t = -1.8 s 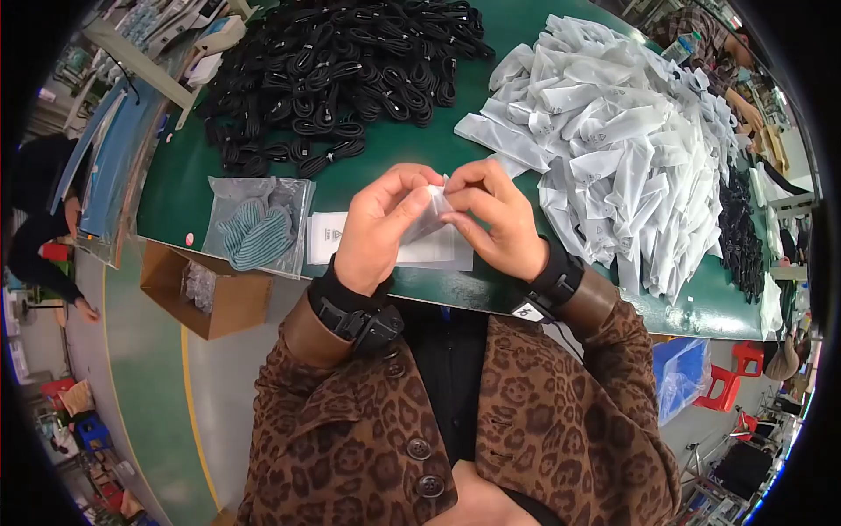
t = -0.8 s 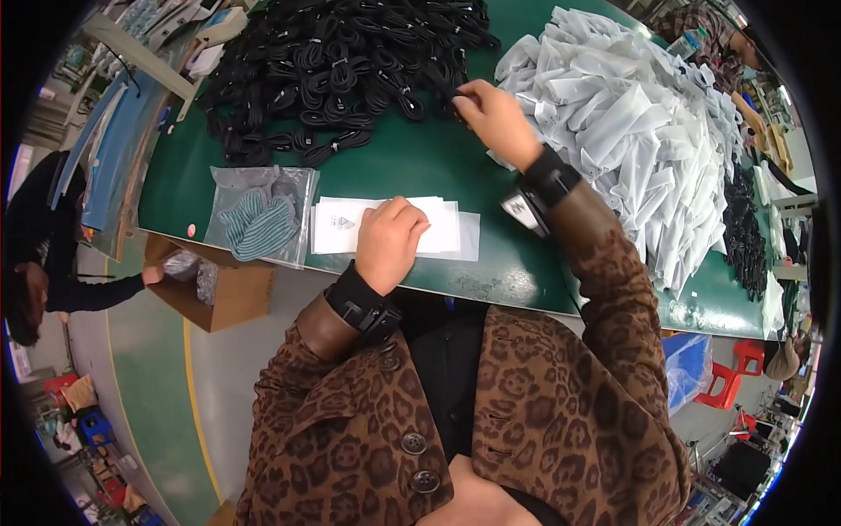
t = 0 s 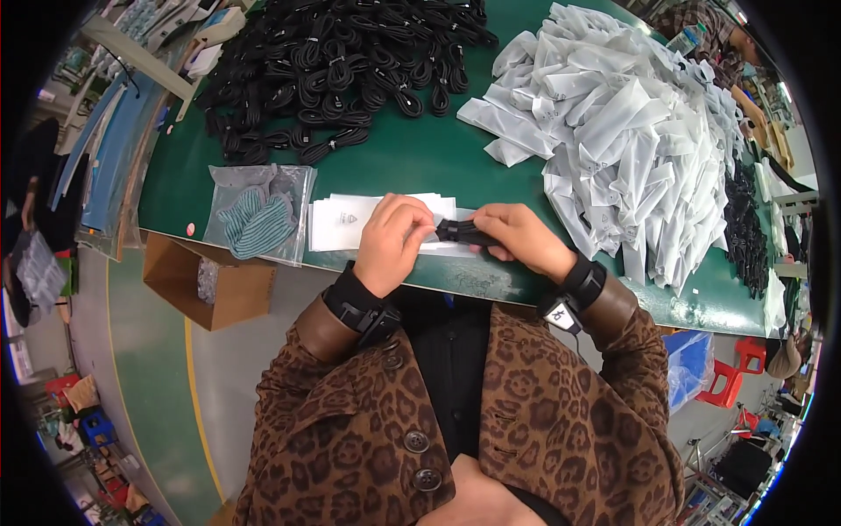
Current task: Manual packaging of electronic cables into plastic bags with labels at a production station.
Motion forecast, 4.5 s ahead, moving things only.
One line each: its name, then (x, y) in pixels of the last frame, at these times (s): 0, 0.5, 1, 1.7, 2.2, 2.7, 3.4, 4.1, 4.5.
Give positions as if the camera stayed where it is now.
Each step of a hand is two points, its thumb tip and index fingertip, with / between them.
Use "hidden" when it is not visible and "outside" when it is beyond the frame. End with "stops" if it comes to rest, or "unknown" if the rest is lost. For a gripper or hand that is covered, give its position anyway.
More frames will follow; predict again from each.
coiled black cable: (465, 233) (432, 194) hidden hidden hidden hidden hidden hidden hidden
frosted plastic bag: (381, 222) (418, 213) hidden hidden hidden hidden hidden hidden hidden
coiled black cable: (407, 101) (407, 101) (407, 101) (467, 159) (473, 213) (465, 237) (444, 206) (468, 177) hidden
frosted plastic bag: hidden hidden (383, 249) (380, 218) (378, 218) (391, 210) (404, 210) (468, 173) hidden
left hand: (426, 223)/(422, 221) (420, 184)/(420, 180) (422, 255)/(423, 244) (421, 217)/(415, 217) (408, 211)/(402, 211) (416, 227)/(415, 226) (408, 213)/(404, 209) (397, 175)/(406, 168) (427, 248)/(425, 238)
right hand: (479, 235)/(468, 234) (444, 216)/(444, 198) (508, 112)/(504, 89) (484, 168)/(477, 160) (488, 218)/(483, 203) (472, 221)/(469, 241) (449, 224)/(449, 207) (513, 159)/(506, 155) (461, 111)/(460, 88)

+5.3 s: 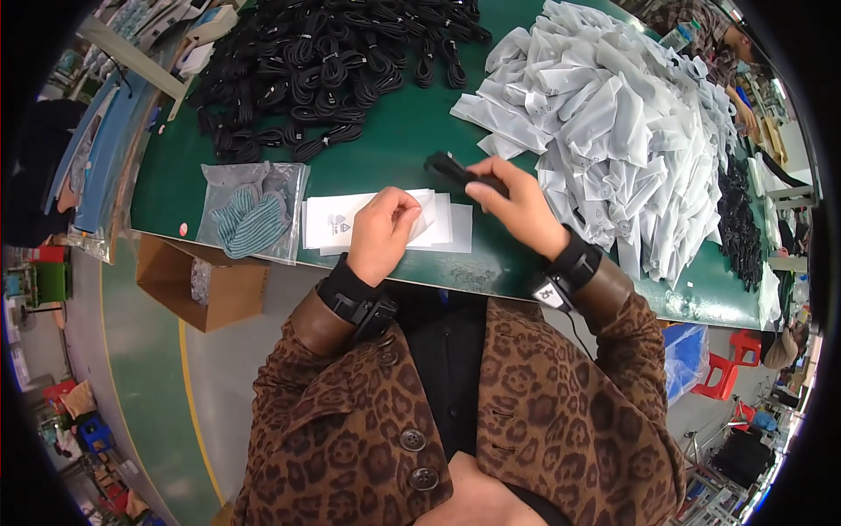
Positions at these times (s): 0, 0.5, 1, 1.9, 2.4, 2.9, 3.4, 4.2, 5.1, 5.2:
coiled black cable: (465, 176) (465, 230) (446, 195) hidden hidden hidden hidden hidden hidden hidden
frosted plastic bag: (376, 220) (384, 206) (427, 220) hidden hidden hidden hidden hidden hidden hidden
coiled black cable: (455, 70) (455, 70) (455, 70) (449, 86) (455, 200) (474, 225) (475, 224) (468, 233) (463, 227) (447, 213)
frosted plastic bag: hidden hidden hidden (371, 239) (374, 239) (374, 237) (374, 237) (373, 237) (422, 230) (429, 238)
left hand: (414, 209)/(411, 207) (426, 222)/(423, 219) (420, 197)/(421, 197) (422, 242)/(416, 235) (415, 236)/(409, 233) (322, 229)/(310, 212) (287, 231)/(271, 221) (407, 237)/(403, 234) (424, 230)/(418, 228) (418, 216)/(414, 212)
right hand: (470, 189)/(470, 182) (464, 240)/(464, 221) (454, 215)/(460, 190) (443, 91)/(446, 75) (475, 212)/(477, 187) (489, 241)/(490, 221) (487, 235)/(489, 212) (483, 247)/(483, 227) (461, 243)/(455, 223) (455, 230)/(454, 210)

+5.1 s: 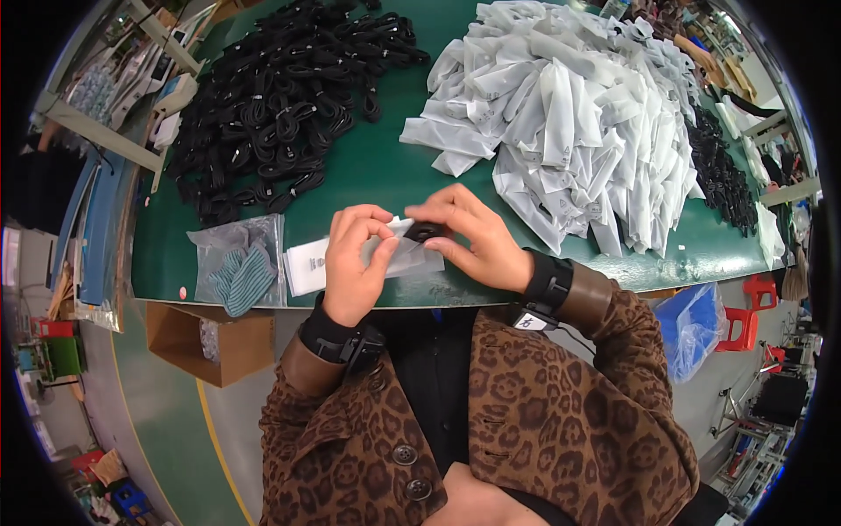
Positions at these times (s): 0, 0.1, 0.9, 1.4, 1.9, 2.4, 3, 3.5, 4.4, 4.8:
coiled black cable: (423, 231) (404, 221) hidden hidden hidden hidden hidden hidden hidden hidden
coiled black cable: hidden hidden hidden (361, 141) (407, 167) (439, 237) (430, 242) (381, 217) hidden hidden
frosted plastic bag: hidden hidden (350, 258) (350, 258) (344, 251) (349, 260) (394, 255) (377, 224) hidden hidden
coiled black cable: hidden hidden hidden hidden hidden hidden hidden hidden (360, 134) (424, 210)
left hand: (392, 240)/(386, 239) (383, 227)/(378, 225) (414, 258)/(406, 252) (408, 257)/(402, 253) (390, 242)/(385, 243) (383, 249)/(381, 248) (398, 244)/(394, 238) (362, 202)/(370, 195) (397, 249)/(390, 251) (381, 242)/(378, 241)
right hand: (431, 246)/(420, 227) (420, 234)/(414, 216) (374, 122)/(355, 102) (364, 162)/(360, 149) (432, 169)/(431, 168) (462, 235)/(461, 233) (444, 250)/(432, 240) (398, 215)/(401, 208) (370, 152)/(362, 133) (444, 217)/(434, 197)

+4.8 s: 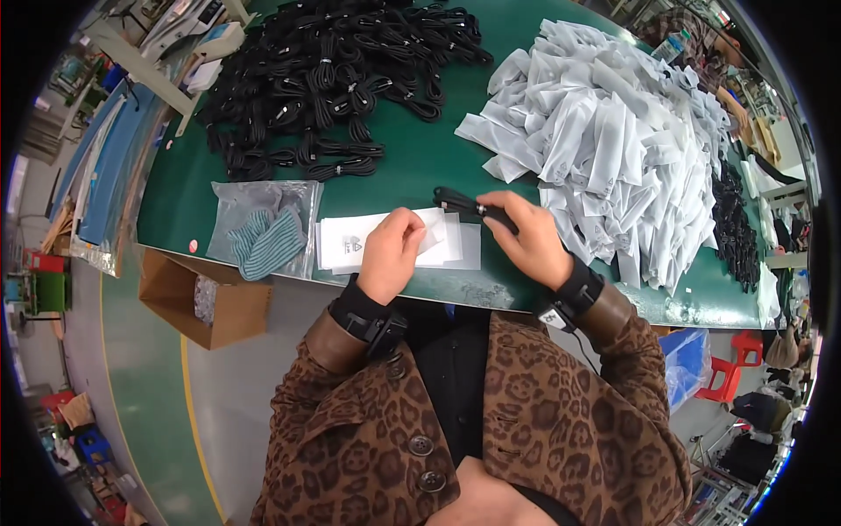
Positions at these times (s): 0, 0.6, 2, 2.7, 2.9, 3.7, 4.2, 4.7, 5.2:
coiled black cable: (473, 208) (466, 237) hidden hidden hidden hidden hidden hidden hidden
frosted plastic bag: (384, 237) (405, 233) hidden hidden hidden hidden hidden hidden hidden
coiled black cable: hidden hidden hidden (442, 129) (467, 184) (464, 232) (447, 192) hidden hidden
frosted plastic bag: hidden hidden (384, 241) (381, 234) (384, 237) (425, 234) (446, 192) hidden hidden
heap of bagged cables: (607, 145) (607, 145) (607, 145) (607, 145) (607, 145) (607, 145) (607, 145) (634, 142) (621, 127)
left hand: (420, 231)/(417, 230) (436, 237)/(436, 233) (437, 247)/(434, 233) (422, 225)/(418, 227) (419, 225)/(416, 224) (433, 226)/(432, 223) (437, 165)/(451, 162) (439, 220)/(441, 197) (421, 254)/(419, 225)
right hand: (491, 219)/(486, 198) (482, 232)/(476, 225) (496, 102)/(495, 82) (469, 139)/(469, 133) (495, 188)/(493, 183) (484, 242)/(466, 225) (475, 211)/(475, 191) (544, 163)/(536, 131) (560, 136)/(531, 116)

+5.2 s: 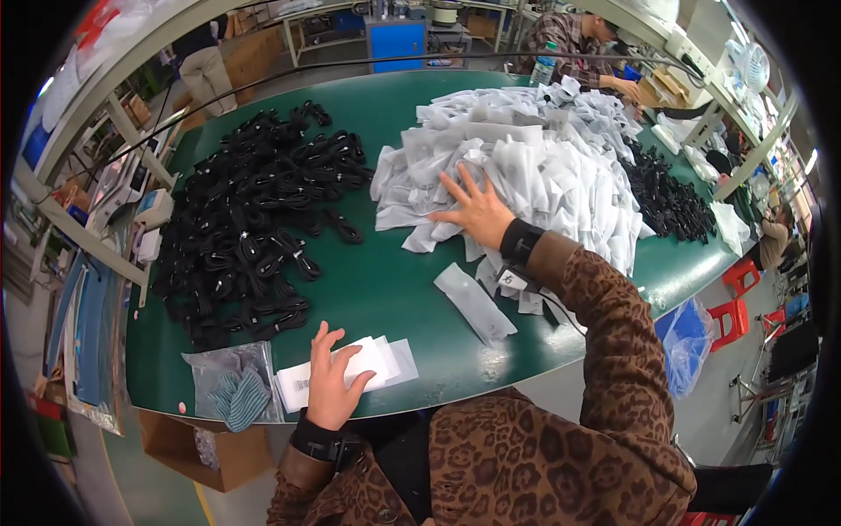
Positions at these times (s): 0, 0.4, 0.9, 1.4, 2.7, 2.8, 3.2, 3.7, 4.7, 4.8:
coiled black cable: hidden hidden hidden hidden (405, 308) (412, 321) (405, 348) (394, 353) (366, 358) (366, 356)
frosted plastic bag: (334, 373) (334, 373) (334, 373) (334, 373) (334, 373) (334, 373) (332, 372) (332, 372) (367, 361) (367, 356)
left hand: (369, 375)/(358, 353) (367, 382)/(352, 359) (362, 391)/(353, 370) (357, 392)/(351, 371) (372, 369)/(365, 362) (378, 366)/(373, 361) (366, 360)/(362, 359) (362, 363)/(360, 362) (341, 328)/(349, 317) (342, 319)/(349, 306)
right hand: (462, 219)/(428, 213) (471, 203)/(440, 191) (346, 169)/(344, 146) (336, 188)/(333, 167) (411, 319)/(405, 298) (418, 329)/(411, 307) (419, 355)/(404, 336) (416, 359)/(394, 344) (380, 351)/(379, 338) (384, 336)/(384, 327)

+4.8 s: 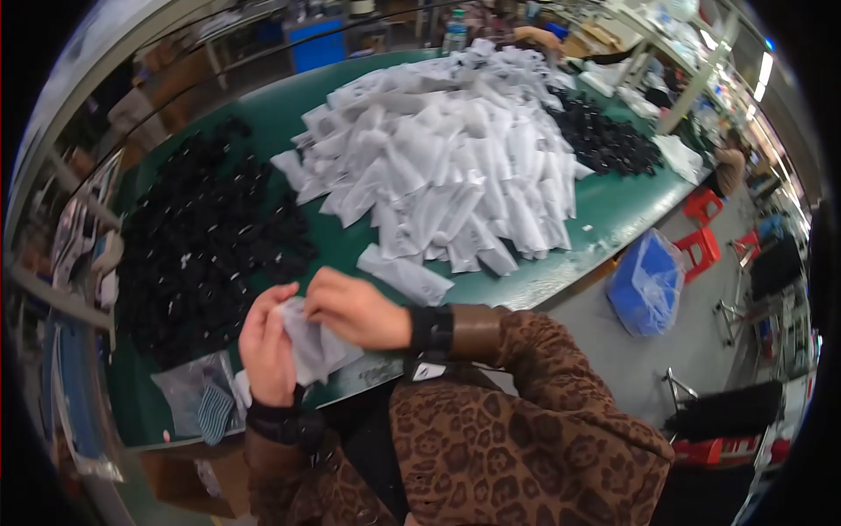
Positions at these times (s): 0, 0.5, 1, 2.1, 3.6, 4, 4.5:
coiled black cable: hidden (285, 263) (307, 294) (341, 346) hidden hidden hidden
coiled black cable: hidden hidden (302, 245) (302, 245) (315, 243) (340, 332) (344, 340)
left hand: (277, 310)/(282, 296) (341, 355)/(332, 343) (322, 348)/(316, 347) (318, 353)/(316, 352) (315, 348)/(309, 347) (307, 344)/(302, 344) (316, 345)/(310, 345)
right hand: (318, 320)/(314, 310) (300, 250)/(293, 237) (333, 292)/(333, 285) (366, 342)/(352, 328) (328, 239)/(324, 226) (367, 326)/(359, 321) (358, 337)/(349, 332)

